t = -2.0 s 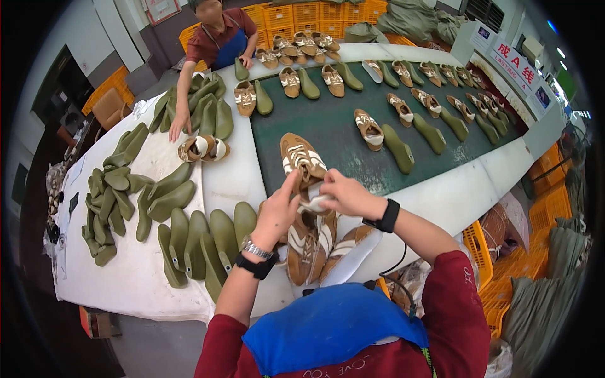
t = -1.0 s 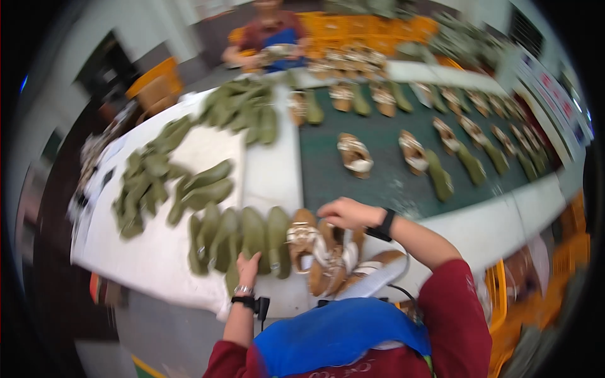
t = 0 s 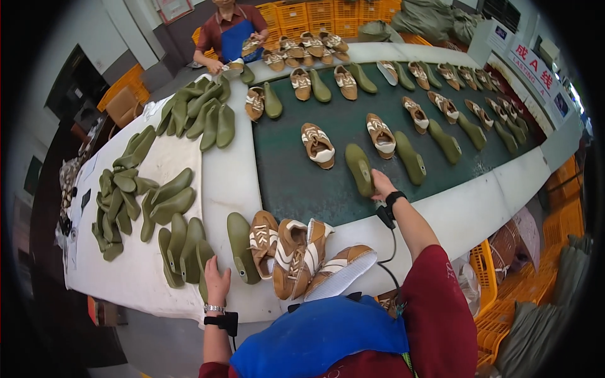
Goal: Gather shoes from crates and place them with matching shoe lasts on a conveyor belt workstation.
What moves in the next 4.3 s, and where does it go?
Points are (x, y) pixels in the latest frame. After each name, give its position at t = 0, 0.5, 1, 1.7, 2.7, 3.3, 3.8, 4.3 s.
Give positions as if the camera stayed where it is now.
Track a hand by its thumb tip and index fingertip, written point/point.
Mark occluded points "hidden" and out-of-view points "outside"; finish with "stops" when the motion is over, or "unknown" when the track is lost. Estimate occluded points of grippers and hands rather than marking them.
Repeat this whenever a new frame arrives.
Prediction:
tan sneaker with white stripes: (340, 270) (340, 270) (340, 270) (340, 270) (340, 276) (367, 205) (281, 218) (286, 226)
green plastic shoe last: (206, 267) (207, 260) (192, 249) (234, 221) (271, 209) stops
left hand: (227, 270)/(214, 256) (218, 275)/(198, 259) (179, 235)/(192, 232) (244, 232)/(256, 225) (299, 281)/(295, 260) (311, 267)/(305, 238) (288, 244)/(282, 224) (277, 235)/(271, 221)
right hand: (370, 168)/(368, 172) (359, 183)/(367, 168) (391, 213)/(390, 205) (273, 210)/(274, 222) (360, 274)/(351, 240) (395, 222)/(384, 217) (306, 250)/(304, 231) (296, 242)/(293, 220)

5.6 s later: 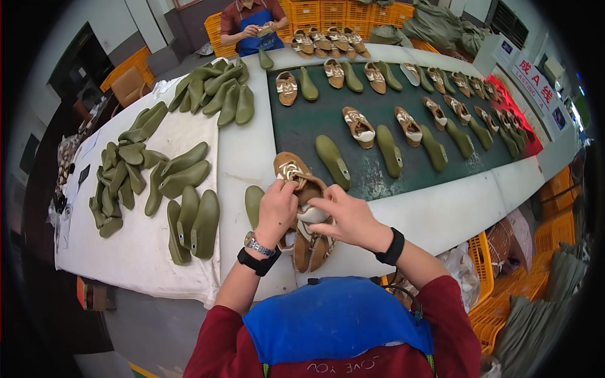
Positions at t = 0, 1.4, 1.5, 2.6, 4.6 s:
tan sneaker with white stripes: (302, 187) (308, 133) stops
tan sneaker with white stripes: (321, 249) (340, 239) (344, 229) (327, 204) (332, 223)
left hand: (291, 194)/(296, 186) (285, 229)/(282, 213) (291, 229)/(288, 213) (317, 218)/(311, 203) (286, 319)/(283, 316)
right hand: (318, 223)/(316, 203) (369, 249)/(363, 242) (368, 248)/(363, 242) (334, 219)/(334, 199) (353, 212)/(347, 205)

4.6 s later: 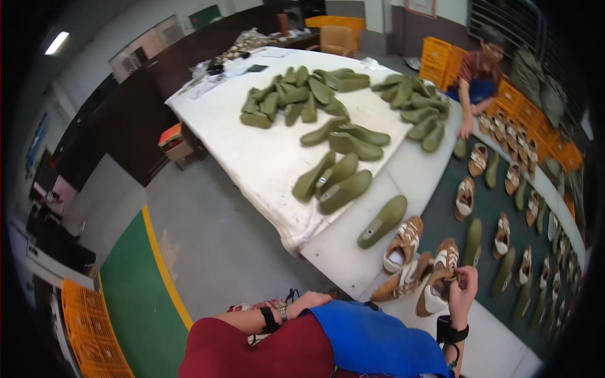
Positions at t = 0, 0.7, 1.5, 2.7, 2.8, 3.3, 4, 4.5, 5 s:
tan sneaker with white stripes: (439, 276) (446, 255) (448, 326) (461, 277) (461, 274) (441, 244) (449, 243) (441, 236) (444, 248)
tan sneaker with white stripes: (403, 244) (403, 244) (403, 244) (387, 236) (388, 237) (389, 231) stops
green plastic shoe last: (383, 221) (383, 221) (414, 195) (438, 207) stops
green plastic shoe last: (345, 191) (345, 191) (345, 191) (345, 191) (345, 191) (345, 191) (346, 184) (365, 195) (379, 207)
left hand: (330, 310)/(328, 305) (422, 258)/(426, 245) (396, 213)/(408, 195) (369, 237)/(389, 228) (373, 237)/(392, 226) (433, 239)/(442, 253) (330, 200)/(332, 181) (357, 209)/(356, 191) (329, 184)/(329, 169)
right hand: (456, 282)/(459, 273) (452, 270)/(460, 259) (443, 338)/(455, 330) (456, 293)/(471, 284) (457, 291)/(471, 281) (441, 263)/(457, 250) (440, 259)/(445, 258) (437, 250)/(441, 250) (444, 259)/(447, 257)

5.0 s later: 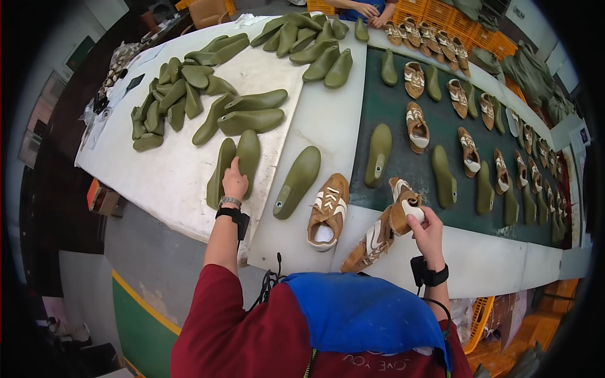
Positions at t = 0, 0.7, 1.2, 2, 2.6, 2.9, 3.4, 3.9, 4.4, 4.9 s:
tan sneaker with white stripes: (405, 204) (407, 206) (380, 151) hidden hidden hidden hidden hidden hidden hidden
tan sneaker with white stripes: (371, 242) (371, 242) (371, 242) (371, 242) (384, 247) (398, 224) (399, 250) stops
green plastic shoe last: (248, 159) (283, 176) stops
green plastic shoe last: (220, 174) (229, 165) (252, 161) (250, 174) (259, 177) stops
left hand: (244, 177)/(238, 161) (235, 195)/(218, 174) (251, 179)/(242, 162) (245, 175)/(235, 165) (335, 223)/(337, 207) (389, 246)/(396, 219) (386, 258)/(379, 253) (388, 245)/(385, 241) (380, 242)/(382, 231) (377, 262)/(384, 263)
right hand: (408, 217)/(412, 212) (411, 220)/(416, 214) (383, 165)/(388, 157) (388, 206)/(384, 196) (405, 260)/(404, 248) (402, 251)/(406, 245) (402, 267)/(408, 262) (404, 259)/(408, 249) (396, 271)/(391, 274) (402, 267)/(409, 256)

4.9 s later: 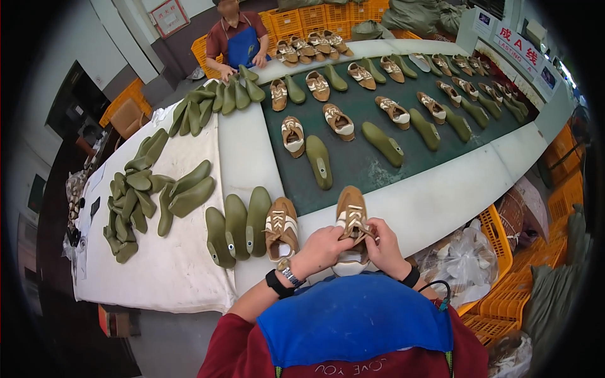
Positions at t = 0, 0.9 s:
tan sneaker with white stripes: (351, 227) (379, 224)
left hand: (342, 247)/(348, 245) (246, 226)/(235, 217)
right hand: (368, 238)/(367, 225) (392, 232)/(387, 212)

